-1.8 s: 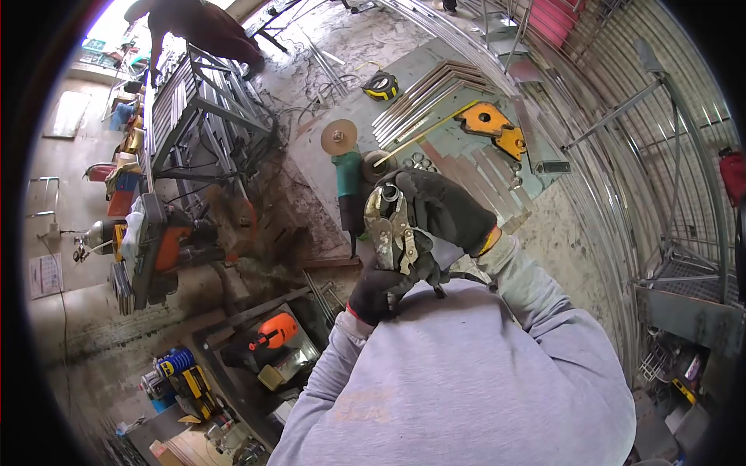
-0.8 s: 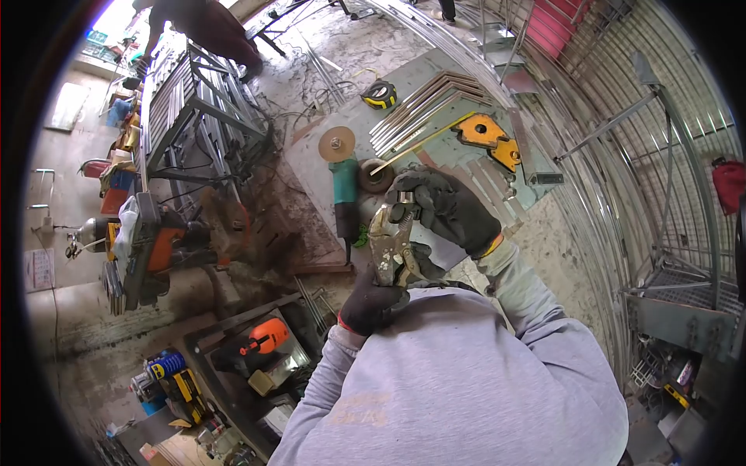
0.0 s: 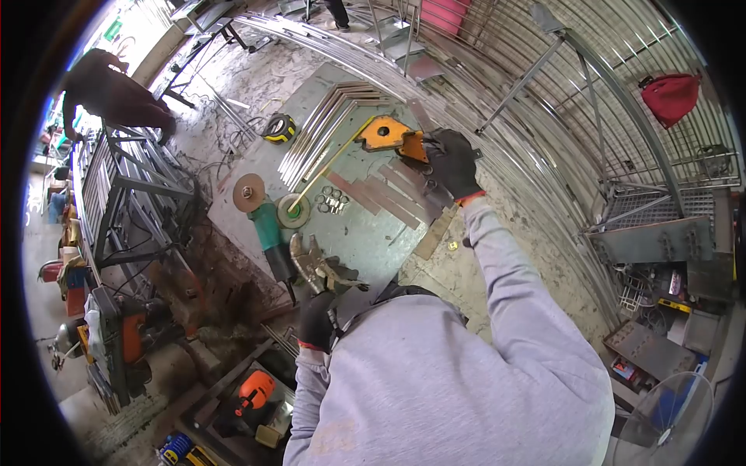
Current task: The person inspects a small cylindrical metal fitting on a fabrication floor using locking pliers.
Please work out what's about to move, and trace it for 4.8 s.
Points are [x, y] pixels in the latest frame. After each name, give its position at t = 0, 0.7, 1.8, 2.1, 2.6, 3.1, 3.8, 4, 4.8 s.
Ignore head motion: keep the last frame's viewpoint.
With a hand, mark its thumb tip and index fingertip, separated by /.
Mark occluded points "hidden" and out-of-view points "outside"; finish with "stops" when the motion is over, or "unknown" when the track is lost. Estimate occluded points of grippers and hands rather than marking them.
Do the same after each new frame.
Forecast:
locking pliers: [316, 268] [318, 271] [302, 276] [344, 298] [318, 317] [286, 312] [286, 299] [276, 306] [300, 305]
small metal ring fitting: [378, 174] [412, 145] stops
small metal ring fitting: hidden [431, 182] [449, 194] [394, 240] [315, 294] [287, 290] [277, 283] [275, 282] [283, 296]
left hand: [330, 303]/[331, 295] [340, 306]/[338, 302] [325, 312]/[320, 273] [347, 345]/[355, 301] [317, 360]/[329, 328] [290, 358]/[308, 321] [288, 344]/[299, 312] [279, 351]/[299, 322] [300, 346]/[301, 343]
right hand: [429, 142]/[430, 134] [453, 160]/[458, 145] [459, 194]/[447, 184] [404, 236]/[394, 218] [315, 302]/[316, 284] [296, 289]/[295, 267] [287, 290]/[281, 271] [286, 290]/[279, 269] [260, 263]/[260, 281]

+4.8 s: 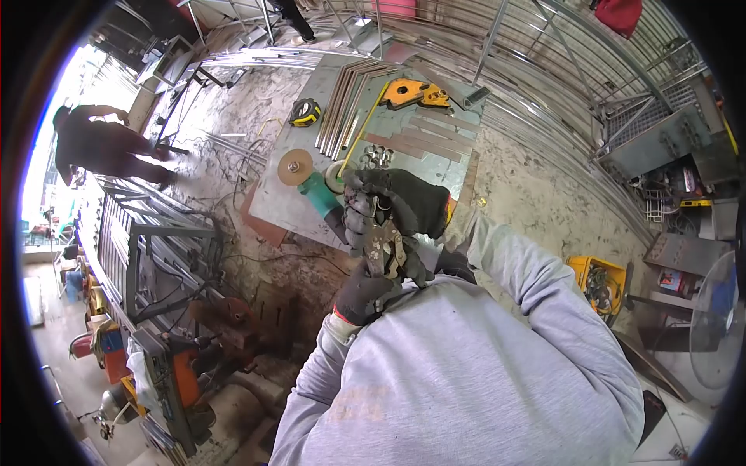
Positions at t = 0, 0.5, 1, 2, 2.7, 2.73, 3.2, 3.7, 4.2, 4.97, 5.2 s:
left hand: [393, 291]/[394, 287] [399, 289]/[411, 262] [389, 286]/[394, 260] [400, 289]/[398, 280] [399, 282]/[404, 260] [399, 281]/[404, 259] [403, 286]/[402, 277] [406, 293]/[404, 282] [405, 289]/[405, 287] [410, 292]/[420, 272] [408, 291]/[421, 271]
right hand: [356, 170]/[358, 191] [348, 185]/[352, 198] [399, 179]/[380, 186] [398, 183]/[384, 188] [390, 157]/[366, 179] [389, 157]/[365, 182] [367, 162]/[372, 189] [374, 158]/[369, 187] [359, 167]/[379, 189] [356, 178]/[373, 191] [361, 177]/[375, 190]

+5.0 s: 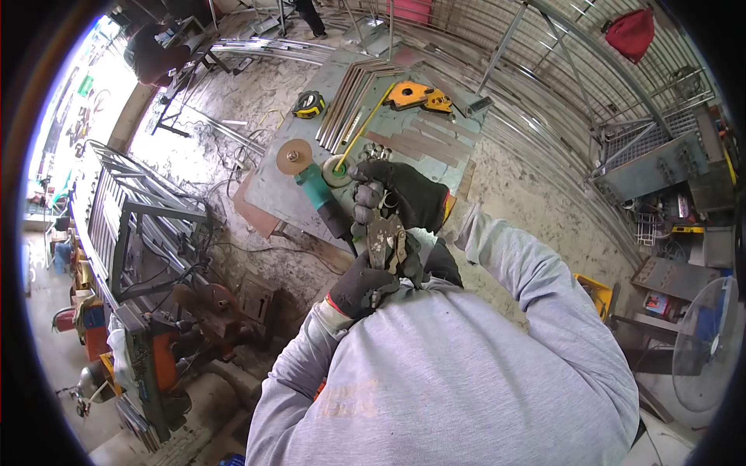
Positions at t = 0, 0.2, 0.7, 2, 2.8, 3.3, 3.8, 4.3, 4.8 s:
locking pliers: [386, 238] [386, 238] [365, 230] [373, 233] [373, 232] [362, 230] [366, 229] [366, 235] [363, 230]
small metal ring fitting: [389, 200] [392, 201] [365, 194] [382, 194] [376, 195] [364, 194] [374, 198] [370, 198] [369, 189]
left hand: [399, 287]/[410, 268] [396, 286]/[411, 267] [381, 276]/[389, 251] [388, 280]/[401, 236] [387, 279]/[401, 236] [366, 276]/[385, 239] [386, 271]/[385, 233] [380, 279]/[388, 235] [377, 283]/[398, 232]
right hand: [356, 169]/[371, 183] [360, 169]/[373, 182] [386, 191]/[362, 189] [389, 203]/[376, 183] [390, 188]/[371, 185] [392, 179]/[368, 189] [380, 200]/[380, 179] [373, 208]/[371, 167] [384, 185]/[374, 171]

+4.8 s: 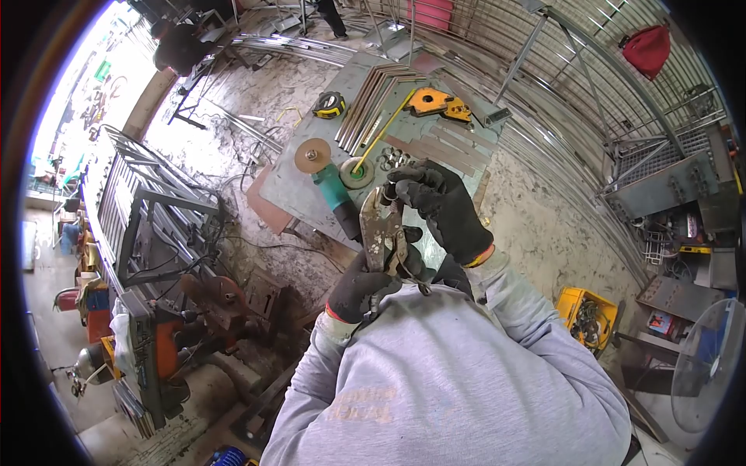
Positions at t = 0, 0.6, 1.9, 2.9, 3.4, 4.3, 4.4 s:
locking pliers: [381, 232] [389, 235] [394, 256] [397, 255] [376, 229] stops
small metal ring fitting: [389, 192] [399, 197] [397, 214] [400, 214] [380, 193] [389, 192] [389, 191]
left hand: [392, 285]/[415, 237] [399, 290]/[423, 253] [407, 304]/[425, 269] [408, 296]/[421, 263] [387, 279]/[401, 245] [391, 287]/[416, 243] [397, 287]/[416, 244]
right hand: [405, 189]/[395, 175] [407, 173]/[382, 170] [359, 178]/[366, 190] [363, 178]/[379, 199] [395, 173]/[376, 182] [394, 167]/[379, 182] [399, 157]/[372, 174]

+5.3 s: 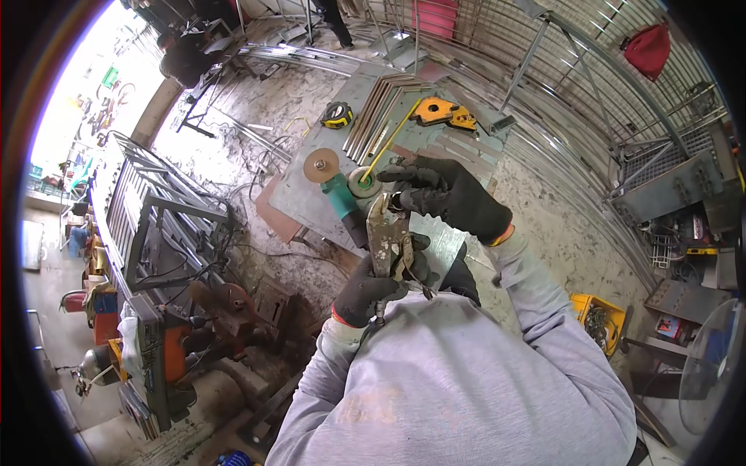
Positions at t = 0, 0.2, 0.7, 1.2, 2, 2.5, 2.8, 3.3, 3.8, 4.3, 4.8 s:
locking pliers: [388, 236] [389, 235] [389, 237] [396, 246] [403, 255] [406, 252] [406, 254] [399, 239] [393, 237] [396, 239] [389, 237]
small metal ring fitting: [397, 202] [398, 201] [396, 203] [404, 211] [406, 212] [410, 209] [410, 210] [405, 203] [404, 197] [405, 202] [404, 195]
left hand: [402, 290]/[417, 243] [399, 293]/[420, 242] [400, 290]/[420, 246] [415, 292]/[415, 286] [427, 299]/[427, 295] [431, 295]/[427, 294] [429, 293]/[428, 291] [403, 279]/[428, 248] [406, 284]/[420, 249] [400, 293]/[405, 260] [388, 282]/[416, 241]
right hand: [405, 195]/[386, 171] [407, 202]/[386, 178] [404, 206]/[381, 181] [407, 157]/[368, 191] [379, 172]/[377, 188] [389, 163]/[389, 188] [393, 162]/[394, 185] [399, 164]/[378, 194] [413, 194]/[400, 180] [418, 191]/[409, 186] [431, 192]/[418, 185]

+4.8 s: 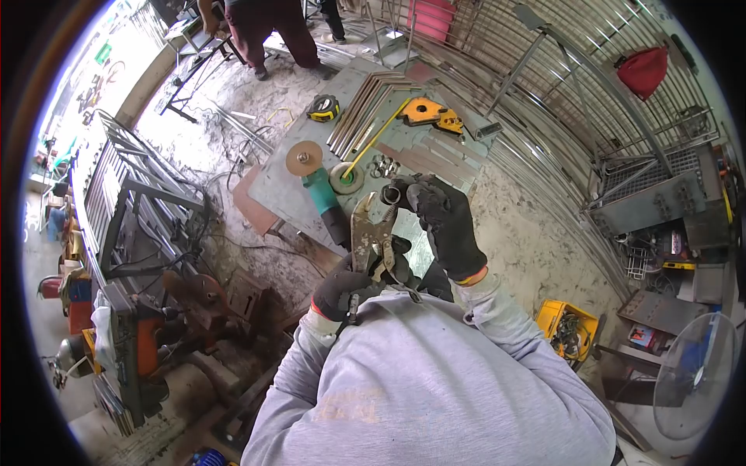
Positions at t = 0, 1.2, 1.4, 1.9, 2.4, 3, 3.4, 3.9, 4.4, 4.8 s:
locking pliers: [372, 236] [384, 238] [346, 234] [307, 248] [347, 248] [370, 242] [374, 244] [372, 245] [370, 239] [372, 230]
small metal ring fitting: [390, 195] [412, 194] [417, 190] [415, 196] [398, 205] [398, 213] [403, 217] [395, 216] [385, 214] [377, 208]
left hand: [369, 283]/[398, 242] [377, 269]/[391, 246] [328, 250]/[350, 243] [294, 282]/[304, 217] [338, 297]/[365, 260] [358, 293]/[392, 263] [370, 292]/[384, 263] [371, 293]/[394, 260] [370, 291]/[396, 254] [370, 277]/[386, 251]
right hand: [418, 193]/[404, 185] [427, 198]/[421, 180] [432, 195]/[426, 180] [437, 199]/[421, 184] [417, 203]/[403, 185] [411, 213]/[400, 181] [405, 227]/[393, 187] [397, 225]/[385, 189] [396, 218]/[378, 187] [409, 168]/[362, 169]

